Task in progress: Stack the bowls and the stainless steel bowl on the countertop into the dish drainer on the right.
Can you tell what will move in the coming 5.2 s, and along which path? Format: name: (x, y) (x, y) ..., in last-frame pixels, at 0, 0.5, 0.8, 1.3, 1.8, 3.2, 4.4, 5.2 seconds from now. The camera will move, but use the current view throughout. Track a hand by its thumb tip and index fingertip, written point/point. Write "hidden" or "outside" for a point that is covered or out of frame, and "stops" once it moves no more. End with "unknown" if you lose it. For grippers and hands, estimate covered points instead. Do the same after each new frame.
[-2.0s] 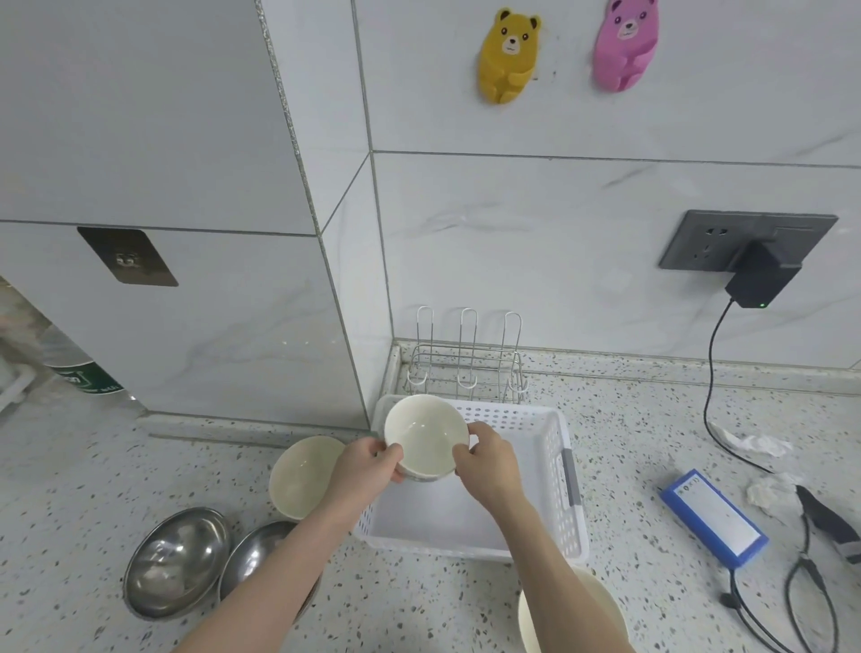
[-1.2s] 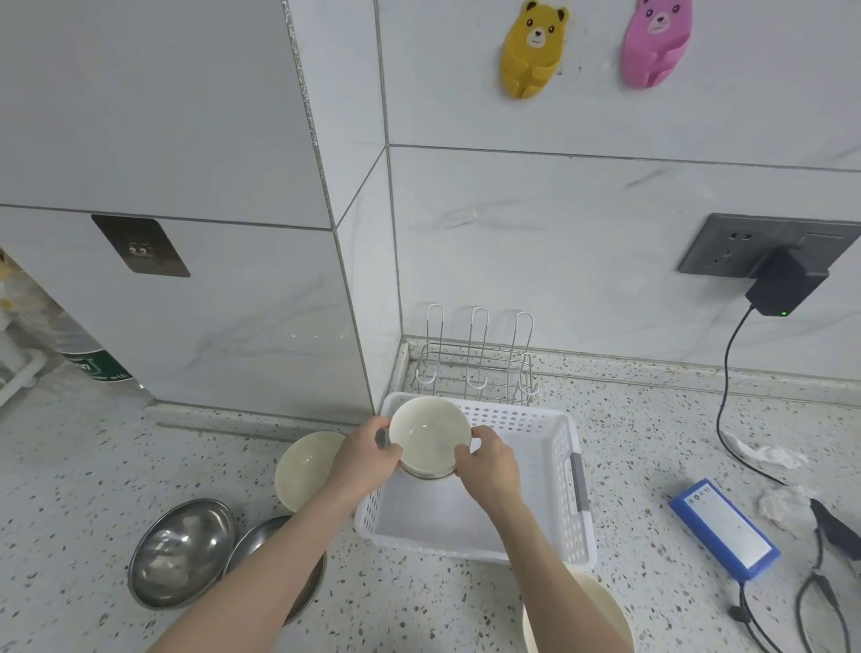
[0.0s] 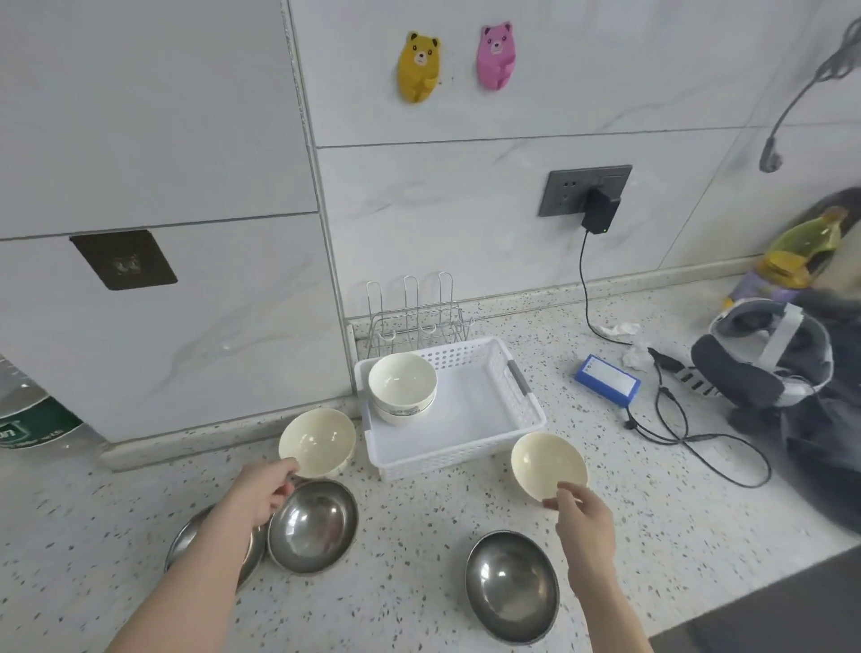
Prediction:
cream ceramic bowl: (549, 466) (544, 468) (539, 467) (578, 432) (478, 386) (477, 396) stops
cream ceramic bowl: (318, 443) (303, 435) (311, 441) (367, 450) (367, 420) (447, 392) (483, 362) (475, 369)
left hand: (296, 477)/(294, 482) (281, 475)/(285, 476) (291, 484)/(295, 483) (345, 493)/(351, 488) (349, 464)/(354, 460) (423, 420)/(428, 415) (478, 377)/(466, 354) (475, 393)/(471, 385)
right hand: (563, 494)/(558, 481) (566, 500)/(573, 506) (560, 504)/(556, 504) (613, 464)/(605, 461) (511, 395)/(502, 409) (508, 383)/(500, 378) (513, 368)/(508, 371) (497, 372)/(503, 358)

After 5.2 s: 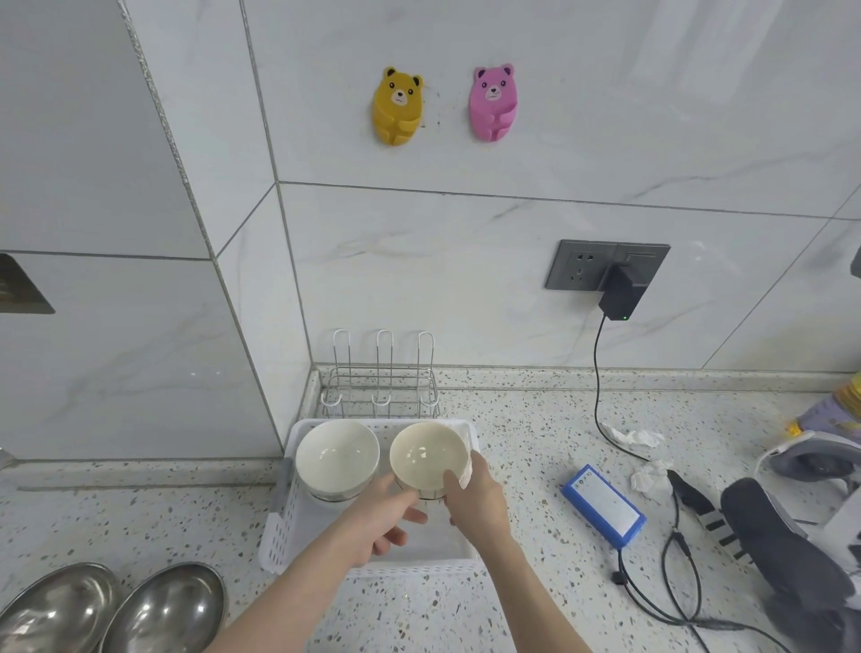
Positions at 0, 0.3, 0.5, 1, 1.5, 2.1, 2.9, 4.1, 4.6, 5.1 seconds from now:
stainless steel bowl: outside outside outside outside outside outside (436, 625) (434, 513) (430, 517) (460, 515)
stainless steel bowl: (164, 611) (164, 611) (164, 611) (164, 611) (164, 611) (164, 627) (241, 599) (294, 533) (305, 537) (320, 542)
left hand: (413, 493)/(415, 478) (410, 495)/(418, 480) (412, 495)/(417, 487) (326, 589)/(329, 569) outside outside outside/(209, 635) (261, 570)/(268, 565) (275, 564)/(279, 569) (274, 560)/(284, 575)
right hand: (449, 470)/(465, 451) (448, 490)/(466, 456) (449, 491)/(458, 460) (416, 536)/(431, 489) (386, 652)/(394, 612) outside outside (472, 503)/(475, 513) (457, 512)/(461, 511) (351, 558)/(358, 489)

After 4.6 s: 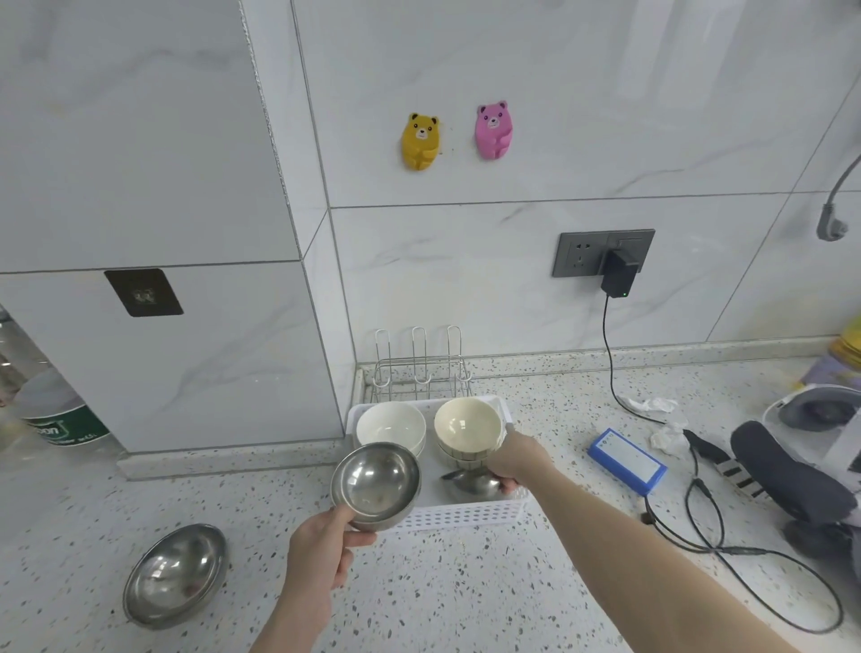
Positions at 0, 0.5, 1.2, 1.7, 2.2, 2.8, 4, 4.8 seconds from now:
stainless steel bowl: (375, 485) (388, 488) (390, 485) (391, 483) (390, 492) (398, 490) stops
stainless steel bowl: (175, 575) (175, 575) (175, 575) (175, 575) (175, 575) (175, 575) (180, 574) (258, 490)
left hand: (356, 500)/(358, 507) (354, 501)/(361, 516) (354, 466)/(359, 505) (362, 468)/(366, 487) (360, 472)/(364, 484) (342, 484)/(344, 472) (154, 590)/(148, 581) (234, 511)/(239, 507)
right hand: (498, 462)/(501, 463) (418, 486)/(416, 439) (414, 467)/(419, 470) (404, 467)/(422, 475) (404, 480)/(423, 483) (423, 473)/(422, 446) (212, 609)/(235, 567) (292, 513)/(291, 464)

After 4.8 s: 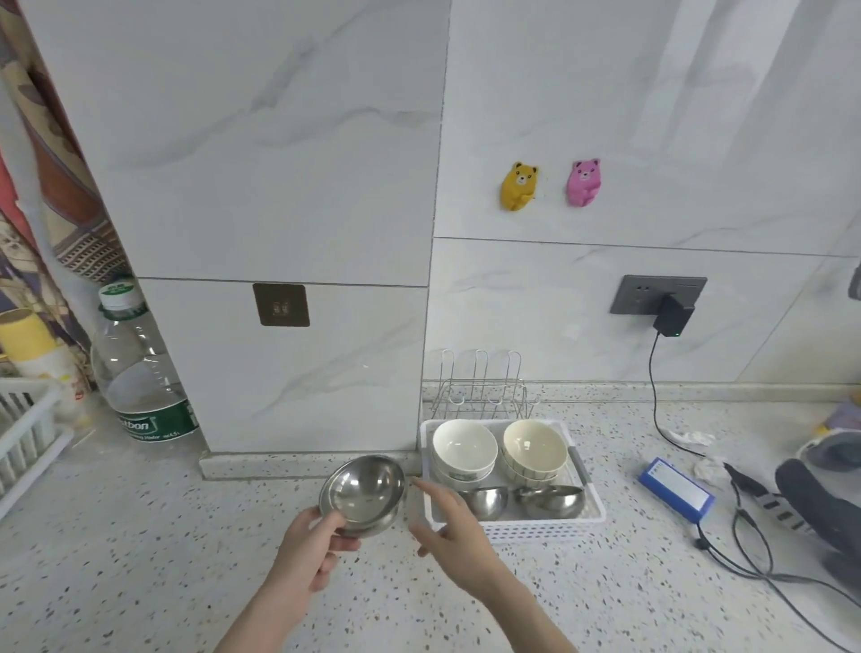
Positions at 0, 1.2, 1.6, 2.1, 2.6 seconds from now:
stainless steel bowl: (363, 495) (477, 448) (478, 454) (475, 464) (476, 475)
left hand: (344, 514)/(342, 511) (445, 418)/(449, 434) (453, 436)/(452, 443) (466, 452)/(462, 443) (465, 482)/(456, 468)
right hand: (410, 519)/(409, 472) (502, 427)/(501, 436) (498, 432)/(500, 446) (490, 447)/(495, 458) (490, 465)/(498, 465)

